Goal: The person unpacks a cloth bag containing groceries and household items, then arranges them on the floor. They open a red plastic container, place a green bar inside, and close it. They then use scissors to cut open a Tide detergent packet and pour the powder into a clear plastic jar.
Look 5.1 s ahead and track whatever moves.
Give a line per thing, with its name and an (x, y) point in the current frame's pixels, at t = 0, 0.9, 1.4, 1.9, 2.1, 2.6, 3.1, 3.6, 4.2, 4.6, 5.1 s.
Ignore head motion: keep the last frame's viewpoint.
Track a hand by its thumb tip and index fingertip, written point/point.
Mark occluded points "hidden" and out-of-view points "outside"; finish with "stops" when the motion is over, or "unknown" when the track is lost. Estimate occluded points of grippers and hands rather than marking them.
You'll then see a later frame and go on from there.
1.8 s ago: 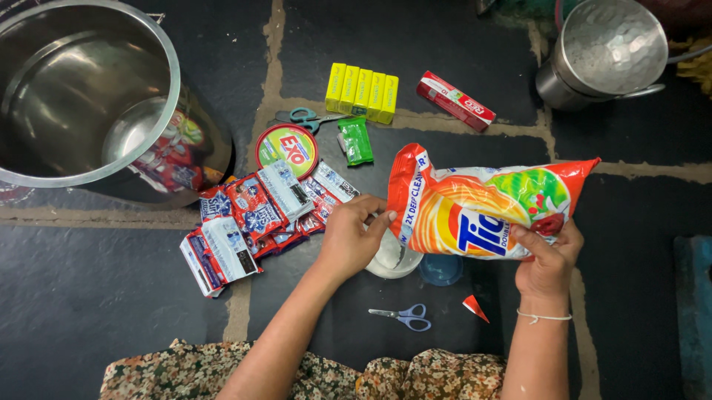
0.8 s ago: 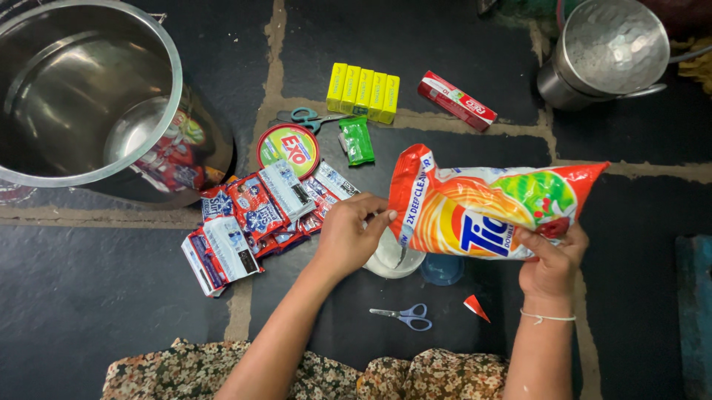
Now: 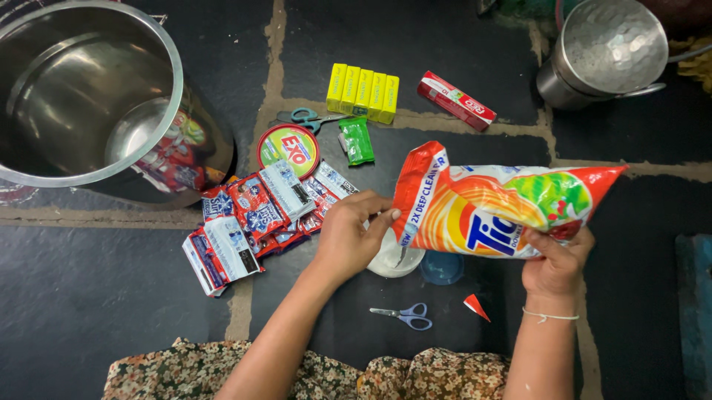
orange and white Tide detergent packet: (498, 208) (497, 208) (479, 208) (477, 208) (477, 208) stops
left hand: (395, 216)/(397, 207) (394, 216)/(398, 207) (389, 215)/(390, 209) (390, 216)/(392, 207) (390, 216)/(391, 207) (388, 216)/(389, 207) (391, 222)/(386, 214) (389, 225)/(386, 214) (388, 227)/(380, 218) (389, 230)/(380, 218) (376, 240)/(382, 213)
right hand: (529, 229)/(545, 206) (529, 230)/(545, 205) (511, 226)/(525, 205) (508, 225)/(520, 204) (508, 225)/(520, 204) (503, 226)/(514, 205) (505, 231)/(519, 209) (504, 231)/(518, 208) stops

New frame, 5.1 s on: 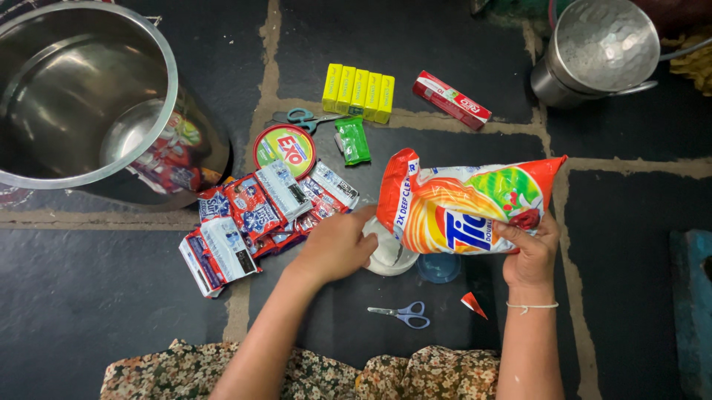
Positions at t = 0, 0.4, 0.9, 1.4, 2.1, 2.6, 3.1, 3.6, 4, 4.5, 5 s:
orange and white Tide detergent packet: (467, 204) (463, 196) (463, 192) (458, 195) (453, 197) stops
clear plastic jar with white powder: (388, 248) (383, 237) (382, 249) (377, 239) stops
left hand: (373, 237)/(379, 210) (368, 226)/(371, 196) (371, 251)/(370, 204) (370, 222)/(368, 186) (370, 218)/(368, 193) (368, 215)/(366, 199) (367, 219)/(367, 206) stops
right hand: (500, 223)/(510, 201) (493, 217)/(509, 191) (493, 216)/(510, 189) (487, 218)/(502, 190) (483, 215)/(494, 193) (483, 215)/(494, 193) (481, 216)/(491, 195) stops

